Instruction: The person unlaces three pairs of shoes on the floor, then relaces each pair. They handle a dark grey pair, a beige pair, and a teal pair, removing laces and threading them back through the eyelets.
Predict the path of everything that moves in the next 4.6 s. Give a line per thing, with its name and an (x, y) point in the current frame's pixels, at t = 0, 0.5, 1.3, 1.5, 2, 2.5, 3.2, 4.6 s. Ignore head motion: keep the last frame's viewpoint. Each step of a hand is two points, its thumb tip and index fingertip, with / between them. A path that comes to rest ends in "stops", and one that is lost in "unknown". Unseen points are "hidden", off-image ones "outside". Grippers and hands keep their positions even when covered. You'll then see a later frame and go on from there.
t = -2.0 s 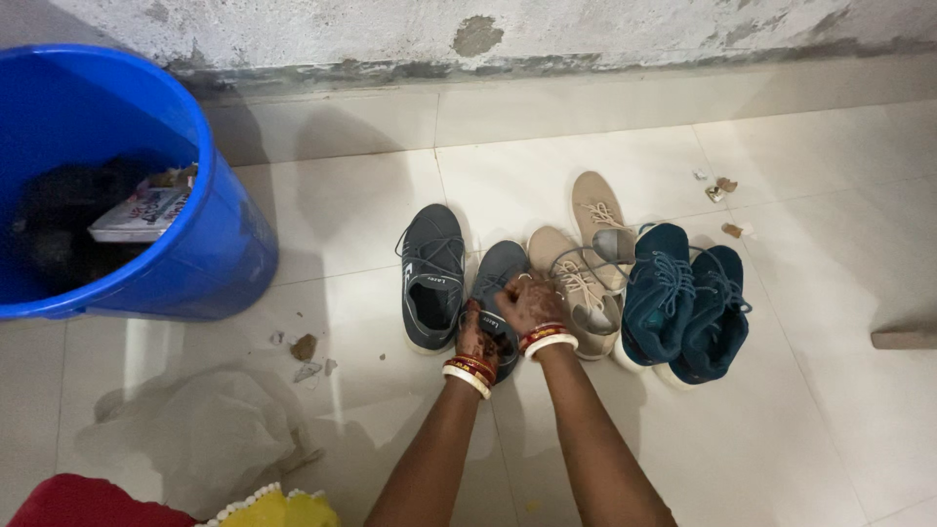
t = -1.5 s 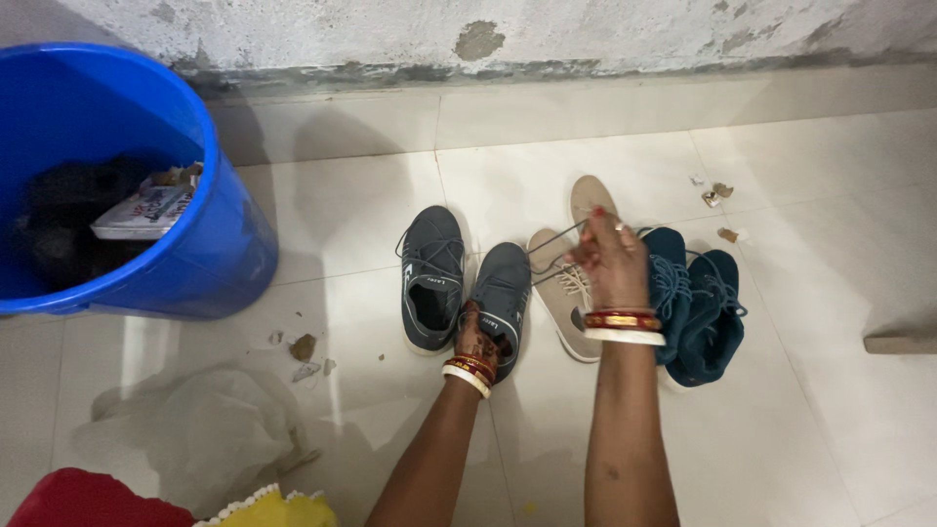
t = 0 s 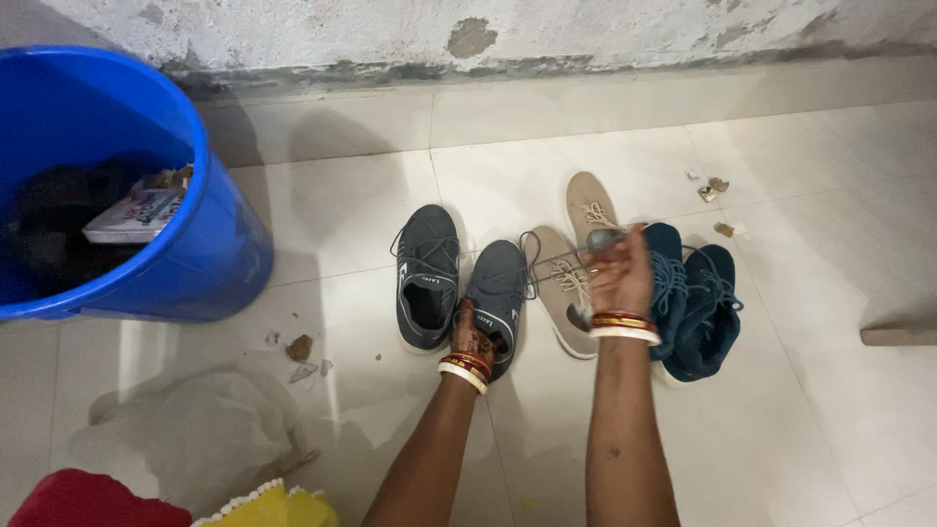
dark grey sneaker: (493, 303) (492, 303) (493, 305) (493, 305) (491, 303) (492, 303) (493, 303) (484, 256)
dark grey shoelace: (553, 261) (540, 272) (542, 273) (531, 269) (565, 277) (525, 283) (541, 291) (507, 234)
left hand: (461, 301)/(477, 318) (457, 304)/(470, 313) (459, 305)/(477, 316) (462, 302)/(478, 313) (461, 302)/(477, 318) (456, 307)/(479, 311) (451, 307)/(478, 306) (451, 258)/(488, 252)
right hand: (640, 229)/(629, 240) (656, 230)/(652, 225) (518, 294)/(522, 293) (545, 277)/(545, 279) (708, 254)/(695, 258) (510, 294)/(519, 293) (542, 274)/(534, 288) (515, 224)/(510, 220)

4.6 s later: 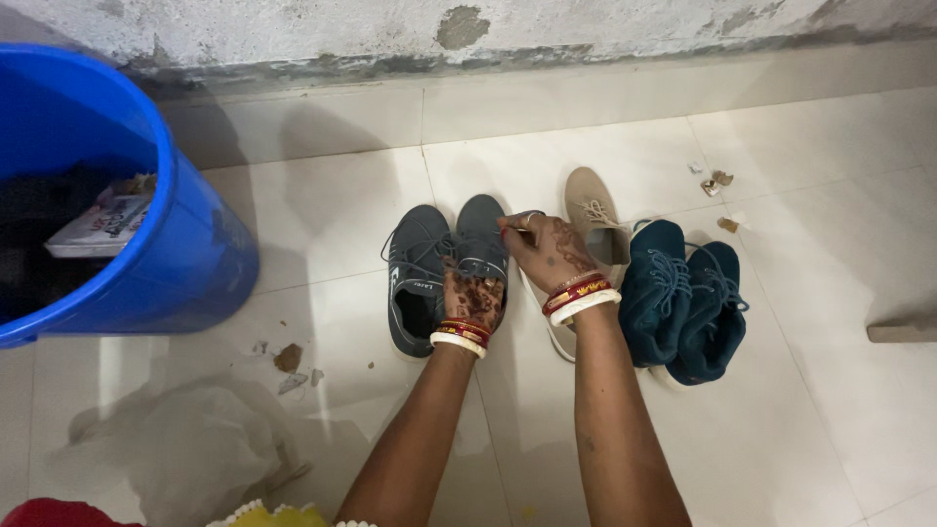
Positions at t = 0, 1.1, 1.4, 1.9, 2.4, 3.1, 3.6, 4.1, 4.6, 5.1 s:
beige sneaker: (553, 310) (565, 312) (542, 324) (541, 332) (544, 332) stops
dark grey shoelace: (501, 239) (522, 265) stops
beige shoelace: (565, 295) (565, 295) (565, 295) (551, 340) (554, 337) (563, 349) (573, 366) (554, 343) (561, 348) (567, 364)
left hand: (444, 262)/(483, 254) (510, 297)/(519, 297) (537, 318)/(549, 328) (529, 324)/(552, 321) (516, 320)/(554, 314) (515, 321)/(540, 319) (511, 323)/(541, 331) (507, 326)/(559, 325) (501, 326)/(536, 333) (503, 324)/(538, 323)
right hand: (508, 231)/(503, 225) (566, 324)/(591, 300) (556, 354)/(570, 321) (552, 325)/(559, 318) (563, 313)/(565, 314) (580, 324)/(577, 310) (617, 266)/(596, 276) (546, 333)/(548, 325) (569, 282)/(555, 299) (586, 287)/(584, 271)

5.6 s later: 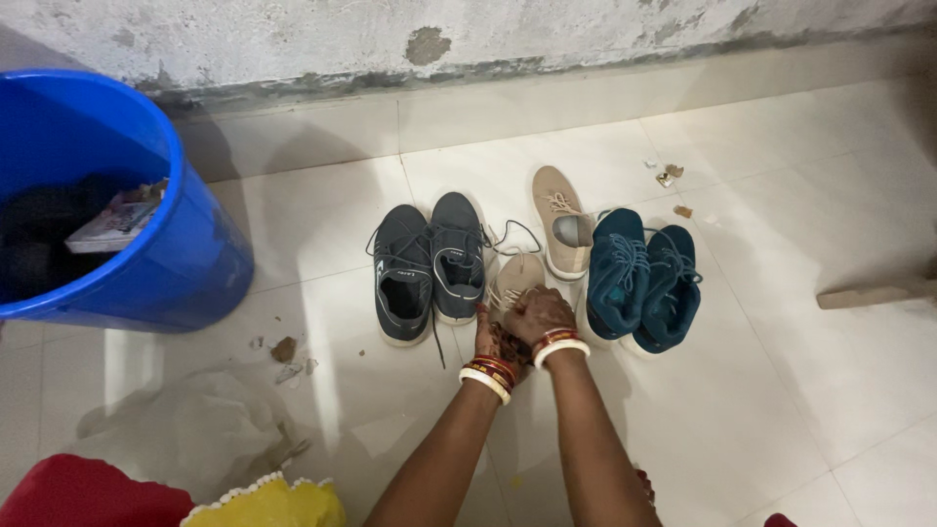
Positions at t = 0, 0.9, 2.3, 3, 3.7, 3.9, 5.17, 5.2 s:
beige shoelace: (511, 296) (521, 299) (534, 301) (507, 293) (528, 289) (531, 290) (548, 283) (548, 282)
left hand: (480, 306)/(526, 307) (477, 303)/(509, 299) (479, 308)/(505, 306) (485, 305)/(521, 301) (481, 310)/(503, 314) stops
right hand: (513, 317)/(523, 308) (543, 296)/(545, 292) (597, 259)/(589, 260) (506, 304)/(517, 301) (596, 220)/(577, 211) (557, 224)/(585, 201) (643, 242)/(637, 234) (647, 243)/(641, 235)

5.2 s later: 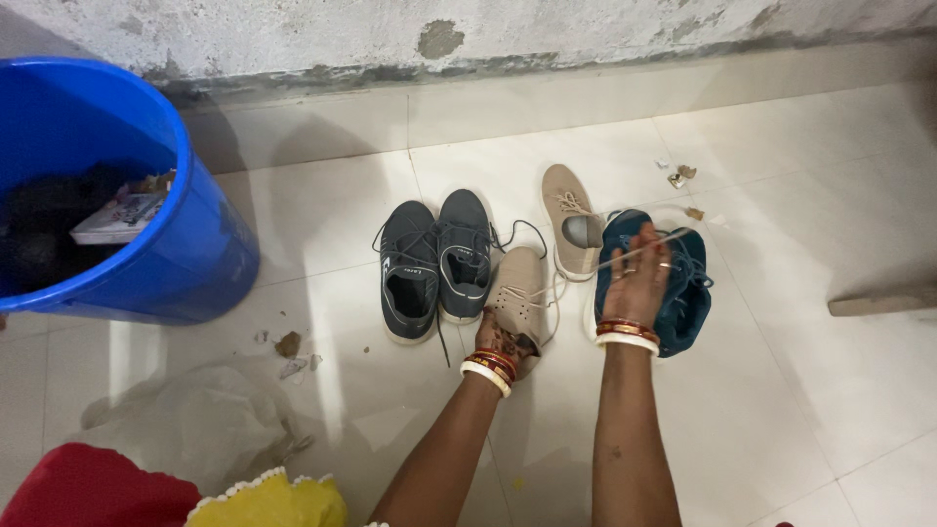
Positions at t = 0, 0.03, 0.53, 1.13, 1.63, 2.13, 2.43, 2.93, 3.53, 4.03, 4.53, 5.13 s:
beige sneaker: (517, 300) (517, 299) (509, 298) (513, 302) (518, 298) (513, 298) (508, 299) (515, 301) (516, 305) (520, 297) (542, 292) (516, 286)
beige shoelace: (556, 285) (556, 285) (536, 288) (537, 274) (600, 242) (548, 285) (521, 276) (521, 277) (539, 279) (510, 281) (483, 244) (519, 253)
left hand: (485, 308)/(508, 312) (485, 308)/(508, 312) (485, 305)/(511, 304) (488, 305)/(516, 307) (486, 305)/(504, 322) (483, 307)/(502, 317) (486, 305)/(514, 305) (485, 306)/(512, 310) (486, 310)/(510, 321) (492, 305)/(530, 306) (511, 306)/(542, 309) (492, 297)/(518, 298)
right hand: (655, 247)/(648, 238) (659, 247)/(653, 239) (522, 297)/(525, 291) (530, 246)/(521, 267) (706, 203)/(676, 206) (614, 235)/(600, 244) (522, 285)/(522, 267) (534, 264)/(532, 266) (626, 226)/(614, 225) (502, 282)/(511, 283) (490, 230)/(476, 236) (524, 256)/(522, 252)

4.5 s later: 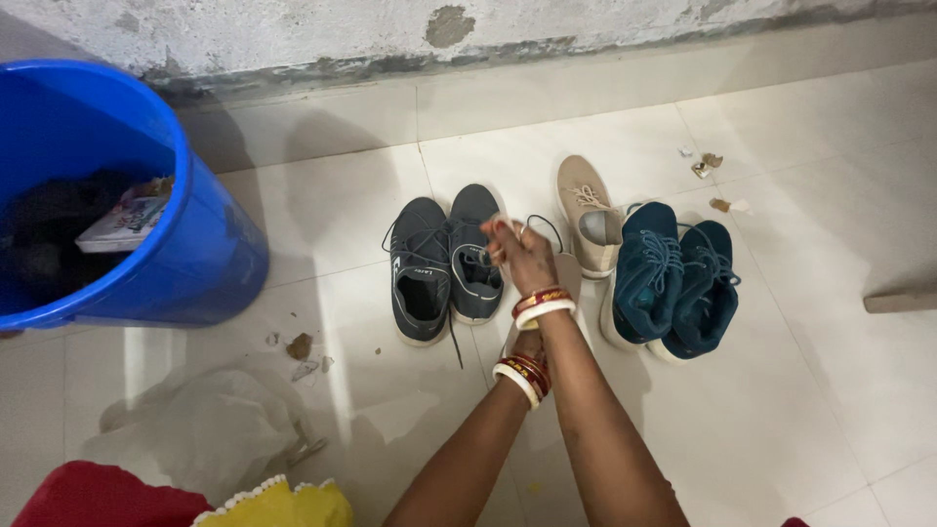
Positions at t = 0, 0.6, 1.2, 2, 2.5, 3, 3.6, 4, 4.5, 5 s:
beige sneaker: (556, 290) (530, 283) (528, 274) (506, 238) (507, 250) stops
beige sneaker: (589, 214) (589, 214) (589, 214) (581, 225) (566, 279) stops
beige shoelace: (495, 242) (532, 250) (497, 218) stops
beige shoelace: (587, 195) (587, 195) (587, 195) (587, 195) (587, 195) (569, 277) (571, 275) (589, 269) (587, 282) (576, 280)
left hand: (525, 304)/(557, 307) (504, 294)/(532, 295) (498, 275)/(532, 270) (491, 256)/(509, 252) (545, 283)/(558, 286) (586, 324)/(570, 315) (540, 282)/(560, 283) (535, 281)/(550, 288) (532, 286)/(542, 295) (530, 285)/(560, 295)
right hand: (502, 228)/(487, 234) (537, 253)/(535, 249) (547, 310)/(548, 301) (568, 266)/(582, 255) (570, 311)/(559, 312) (576, 284)/(576, 284) (586, 270)/(583, 280) (619, 241)/(607, 254) (602, 269)/(606, 262) (567, 302)/(575, 296)

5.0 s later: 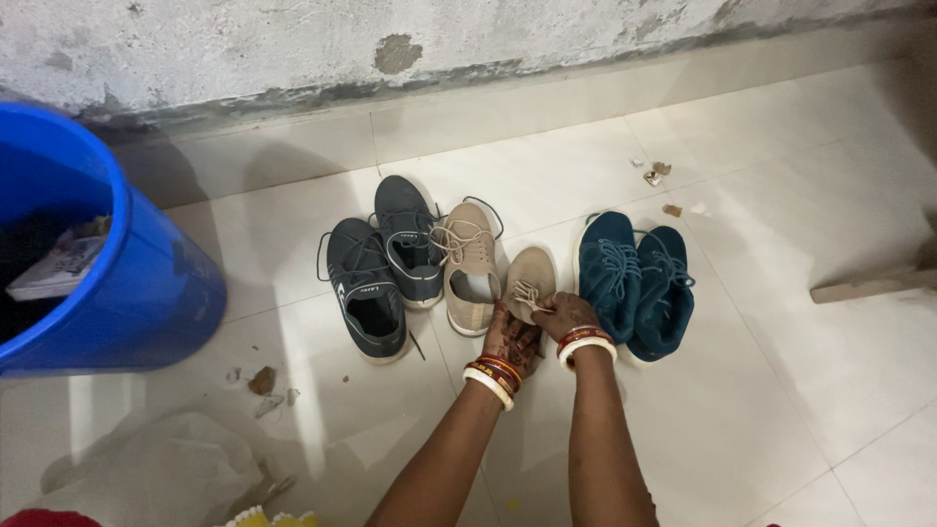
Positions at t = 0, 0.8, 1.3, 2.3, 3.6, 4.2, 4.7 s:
beige shoelace: (529, 297) (531, 301) (526, 307) (520, 299) (500, 286) (512, 293) (503, 287)
right hand: (531, 316)/(540, 309) (569, 291)/(570, 300) (542, 299)/(556, 312) (528, 309)/(533, 301) (511, 304)/(523, 309) (546, 285)/(540, 279) (509, 306)/(530, 300)

